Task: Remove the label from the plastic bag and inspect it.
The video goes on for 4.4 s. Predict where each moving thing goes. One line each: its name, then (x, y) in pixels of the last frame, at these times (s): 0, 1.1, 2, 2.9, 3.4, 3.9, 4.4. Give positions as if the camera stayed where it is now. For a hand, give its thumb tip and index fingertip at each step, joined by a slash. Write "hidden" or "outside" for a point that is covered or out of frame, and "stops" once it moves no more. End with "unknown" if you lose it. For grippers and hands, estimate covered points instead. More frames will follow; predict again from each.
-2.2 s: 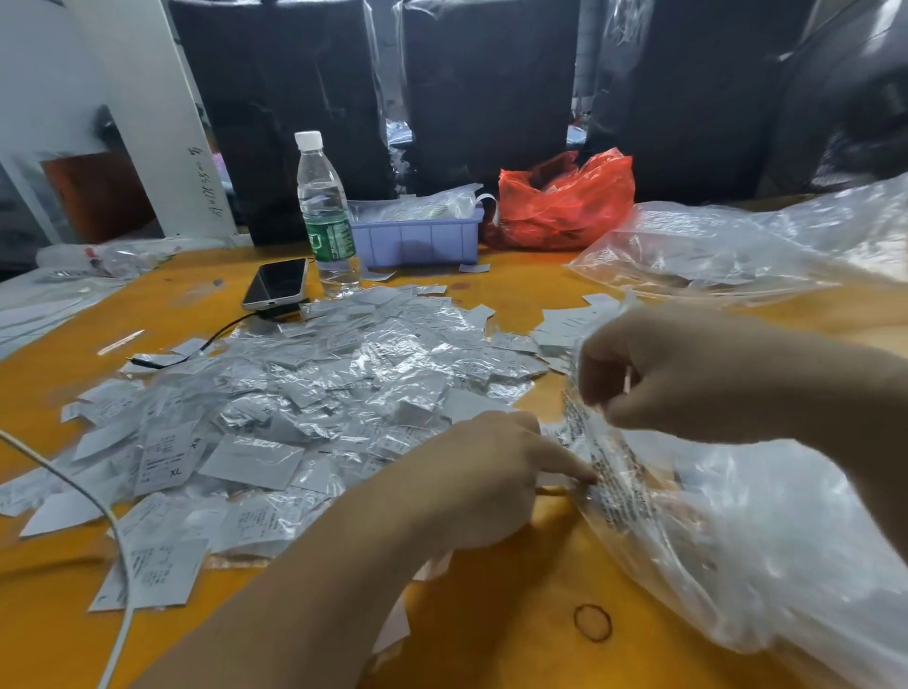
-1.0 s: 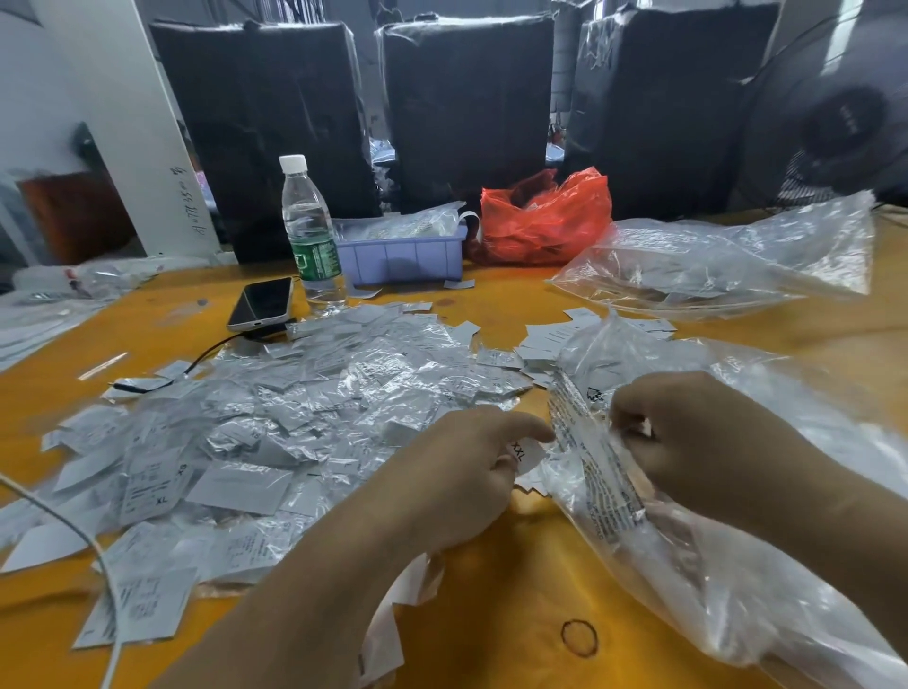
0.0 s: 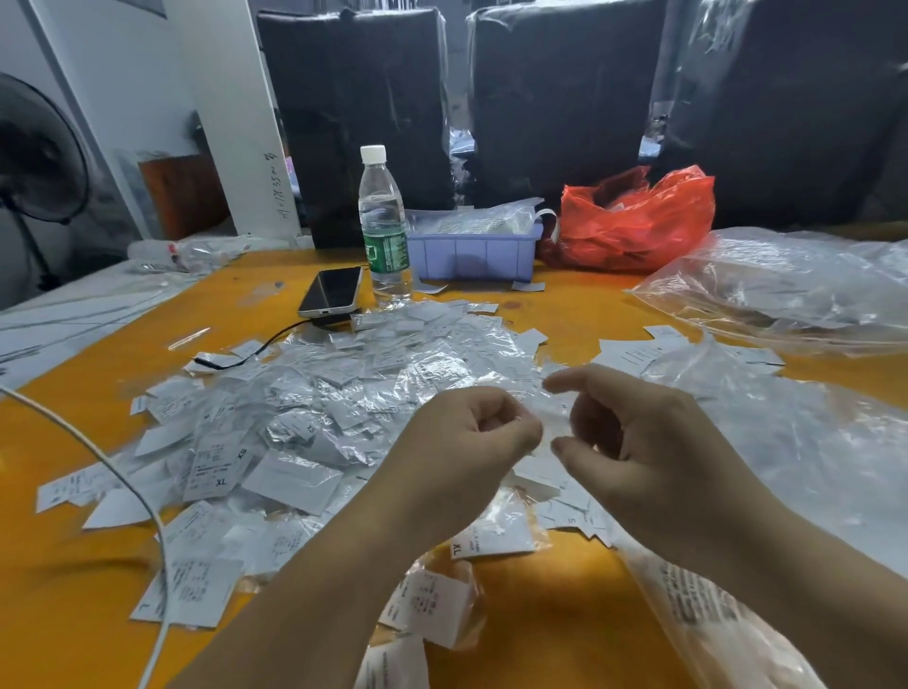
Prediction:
white XXL size label: hidden hidden (522, 436) (508, 446) (501, 452) (548, 486) (539, 488)
small transparent plastic bag: (550, 419) (565, 397) (596, 414) (560, 445) (556, 397) (576, 378) (566, 392)
left hand: (542, 415)/(543, 440) (539, 432)/(549, 429) (558, 433)/(551, 396) (541, 417)/(545, 431) (511, 410)/(528, 398) (568, 463)/(550, 383) (556, 471)/(522, 364)
right hand: (552, 441)/(530, 388) (574, 394)/(570, 414) (573, 416)/(609, 425) (550, 434)/(528, 436) (563, 431)/(564, 436) (567, 419)/(574, 420) (556, 447)/(551, 446)

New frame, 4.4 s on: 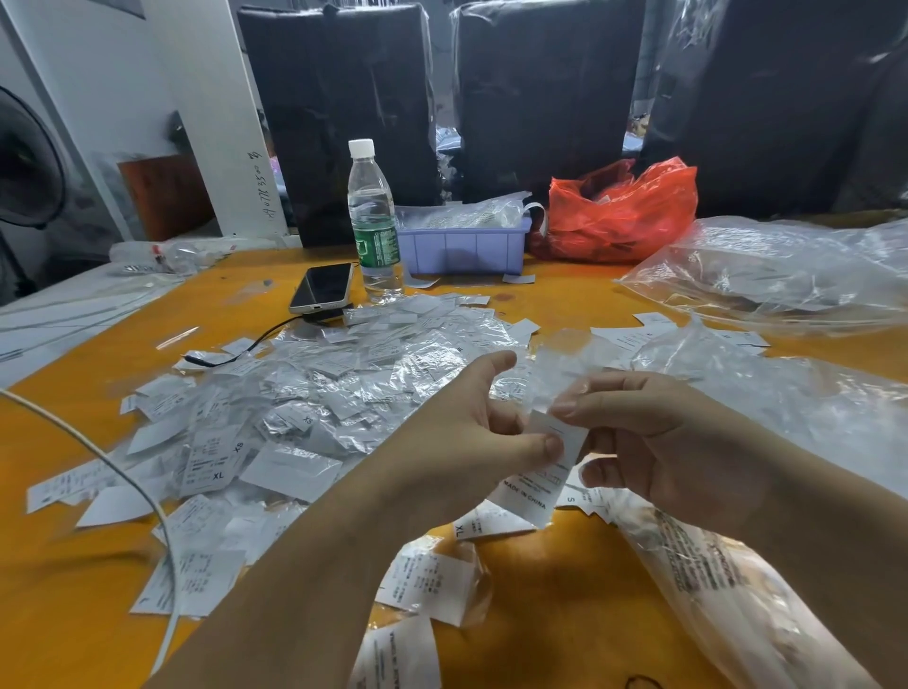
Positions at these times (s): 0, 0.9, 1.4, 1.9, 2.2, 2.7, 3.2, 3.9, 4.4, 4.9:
white XXL size label: (539, 467) (534, 442) (506, 426) (510, 414) (512, 407) (516, 395) (551, 443) (546, 446) (542, 441) (549, 446)
small transparent plastic bag: (563, 369) (575, 358) (575, 379) (560, 396) (570, 407) (593, 380) (600, 368) stops
left hand: (555, 449)/(518, 348) (543, 411)/(553, 428) (502, 388)/(524, 371) (539, 378)/(541, 420) (541, 385)/(533, 408) (566, 414)/(536, 354) (559, 400)/(569, 436) (558, 404)/(569, 440) (554, 398)/(565, 436) (561, 404)/(573, 437)
right hand: (556, 423)/(550, 424) (564, 385)/(581, 417) (574, 427)/(572, 403) (582, 421)/(613, 428) (544, 419)/(551, 419) (574, 383)/(602, 391) (582, 374)/(593, 364) (576, 394)/(583, 377) (569, 403)/(567, 372) (569, 400)/(565, 374)

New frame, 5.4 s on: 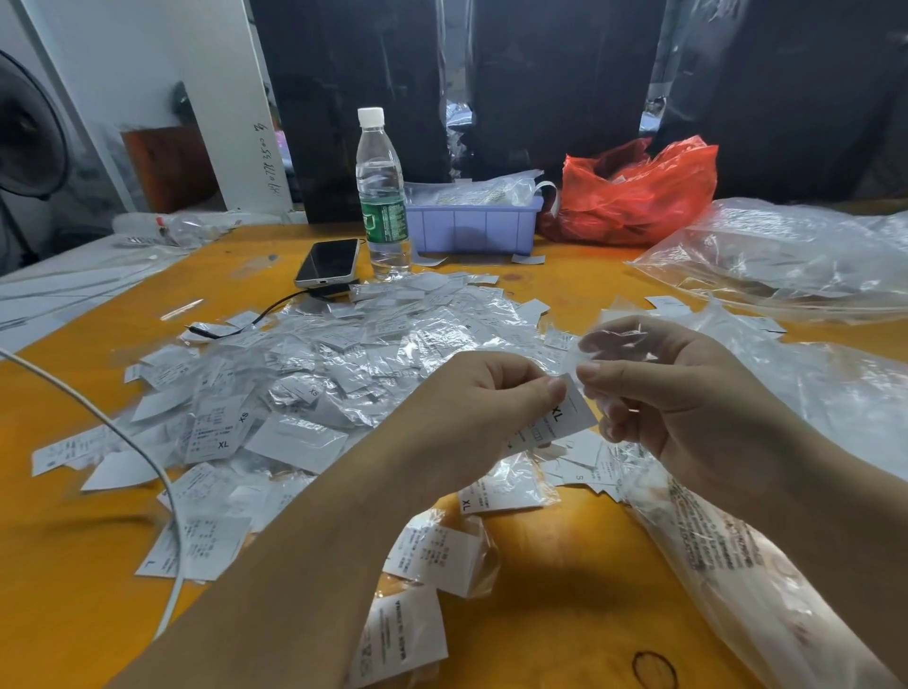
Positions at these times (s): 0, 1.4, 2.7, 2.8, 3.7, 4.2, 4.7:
white XXL size label: (550, 419) (549, 419) (576, 373) (584, 368) (617, 372) (617, 370) (478, 361)
small transparent plastic bag: (610, 344) (612, 350) (629, 349) (632, 347) (622, 365) (617, 366) (482, 361)
left hand: (565, 373)/(575, 411) (564, 376)/(573, 415) (552, 375)/(559, 390) (545, 371)/(550, 387) (546, 379)/(565, 382) (546, 380)/(554, 394) (439, 341)/(445, 356)
right hand: (582, 382)/(574, 352) (579, 394)/(568, 353) (572, 391)/(569, 353) (580, 382)/(580, 346) (556, 411)/(559, 362) (561, 416)/(547, 372) (576, 387)/(576, 379)

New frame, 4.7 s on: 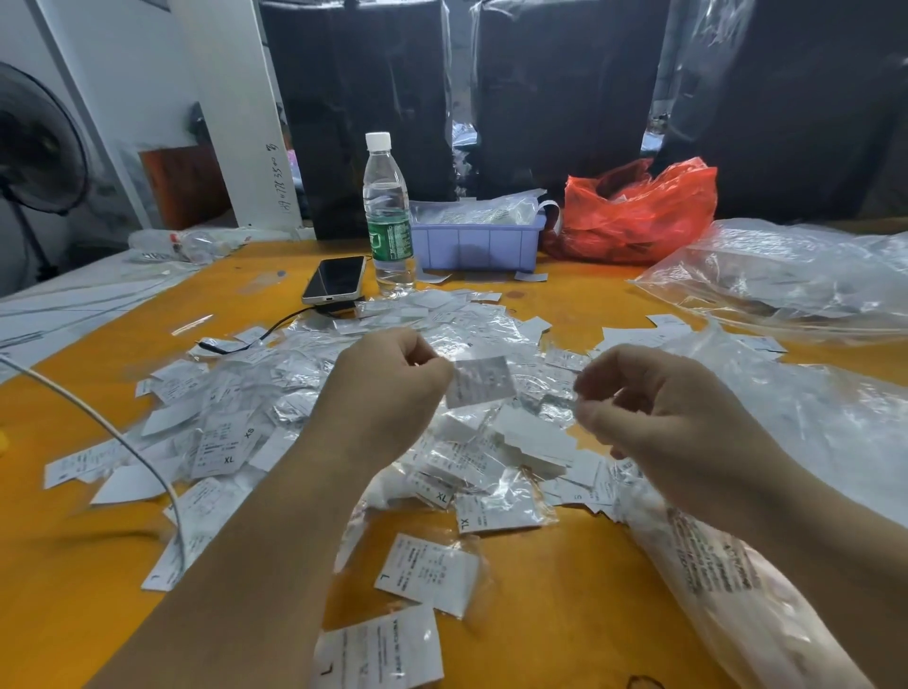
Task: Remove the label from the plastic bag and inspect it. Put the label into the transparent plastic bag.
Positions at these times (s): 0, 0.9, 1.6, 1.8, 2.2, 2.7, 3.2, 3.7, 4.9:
large clear plastic bag with printed text: (794, 452) (794, 452) (794, 452) (794, 452) (808, 542) (828, 567) (838, 561) (835, 571) (847, 462)
white M size label: hidden (540, 441) (569, 422) (567, 437) (559, 441) (572, 448) (580, 462) (580, 444) hidden
small transparent plastic bag: hidden hidden hidden hidden hidden hidden hidden (658, 373) (564, 390)
left hand: (440, 360)/(446, 376) (502, 401)/(508, 402) (550, 411)/(547, 428) (563, 424)/(562, 435) (552, 433)/(554, 437) (563, 441)/(564, 445) (572, 453)/(575, 458) (569, 436)/(570, 445) (549, 355)/(552, 366)
right hand: (573, 407)/(573, 400) (568, 412)/(565, 434) (584, 390)/(576, 391) (572, 403)/(566, 384) (723, 462)/(685, 463) (692, 475)/(654, 479) (705, 456)/(679, 462) (654, 348)/(661, 376) (577, 432)/(585, 425)

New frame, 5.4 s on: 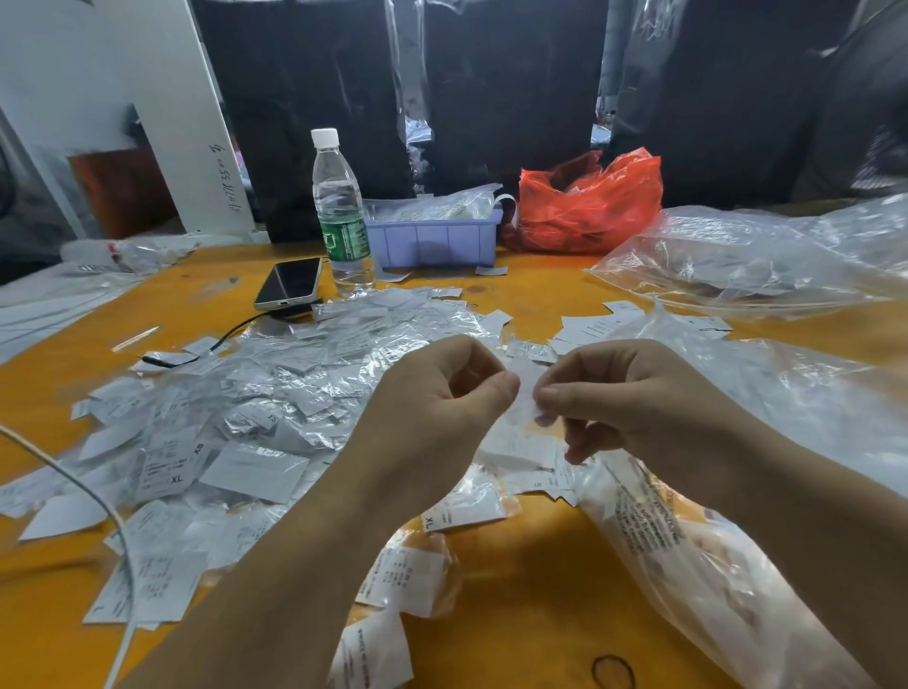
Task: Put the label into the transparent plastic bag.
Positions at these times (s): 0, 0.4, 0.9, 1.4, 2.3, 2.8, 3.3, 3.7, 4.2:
white M size label: hidden hidden hidden hidden (543, 344) (545, 335) (551, 333) (559, 328) (564, 323)
small transparent plastic bag: (524, 391) (522, 398) (527, 377) (490, 363) (515, 401) (503, 398) (509, 411) (508, 419) (508, 420)
left hand: (518, 372)/(514, 391) (527, 383)/(525, 408) (533, 391)/(518, 404) (492, 364)/(476, 340) (512, 416)/(514, 418) (504, 369)/(500, 390) (509, 378)/(511, 393) (515, 384)/(519, 400) (515, 385)/(516, 399)
right hand: (531, 405)/(531, 410) (527, 411)/(526, 412) (541, 394)/(530, 371) (516, 415)/(505, 403) (549, 379)/(546, 303) (561, 388)/(543, 325) (551, 364)/(546, 372) (558, 354)/(557, 367) (564, 347)/(564, 361)

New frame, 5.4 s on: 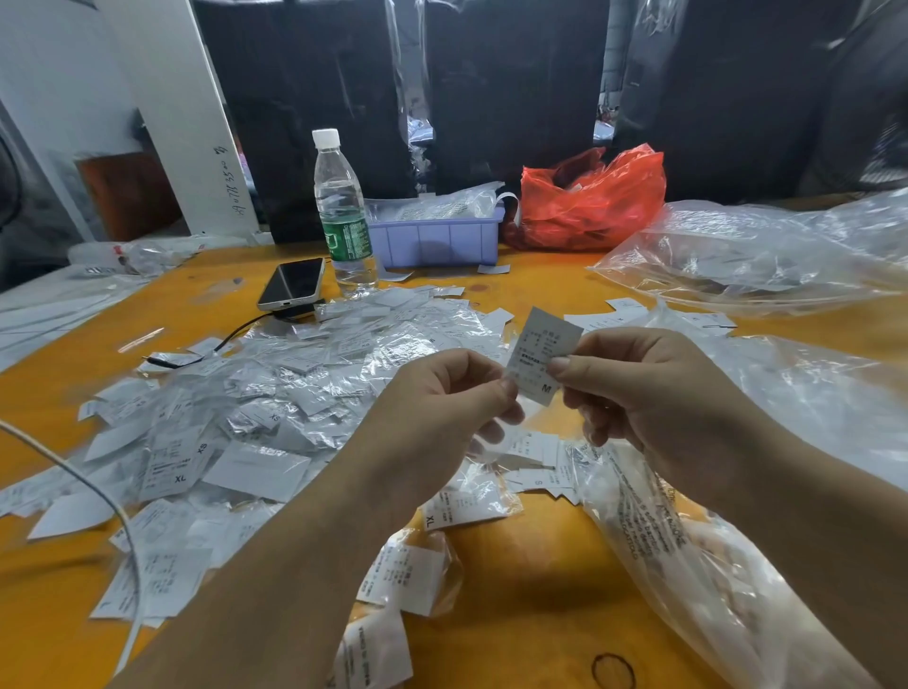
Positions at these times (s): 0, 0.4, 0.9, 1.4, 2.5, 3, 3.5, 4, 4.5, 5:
white M size label: (542, 355) (559, 345) (566, 338) (547, 364) (544, 357) (543, 373) (538, 387) (541, 389) (529, 391) (503, 397)
left hand: (510, 382)/(520, 394) (507, 381)/(517, 397) (513, 378)/(514, 405) (520, 381)/(520, 400) (526, 395)/(526, 387) (519, 393)/(516, 387) (528, 384)/(515, 388) (536, 388)/(520, 397) (537, 400)/(516, 399) (529, 395)/(512, 397)
right hand: (544, 369)/(545, 386) (560, 353)/(575, 376) (567, 344)/(592, 372) (538, 394)/(529, 388) (536, 398)/(508, 380) (547, 380)/(523, 381) (527, 397)/(512, 396) (534, 417)/(536, 412) (532, 418)/(525, 416) (541, 388)/(537, 399)

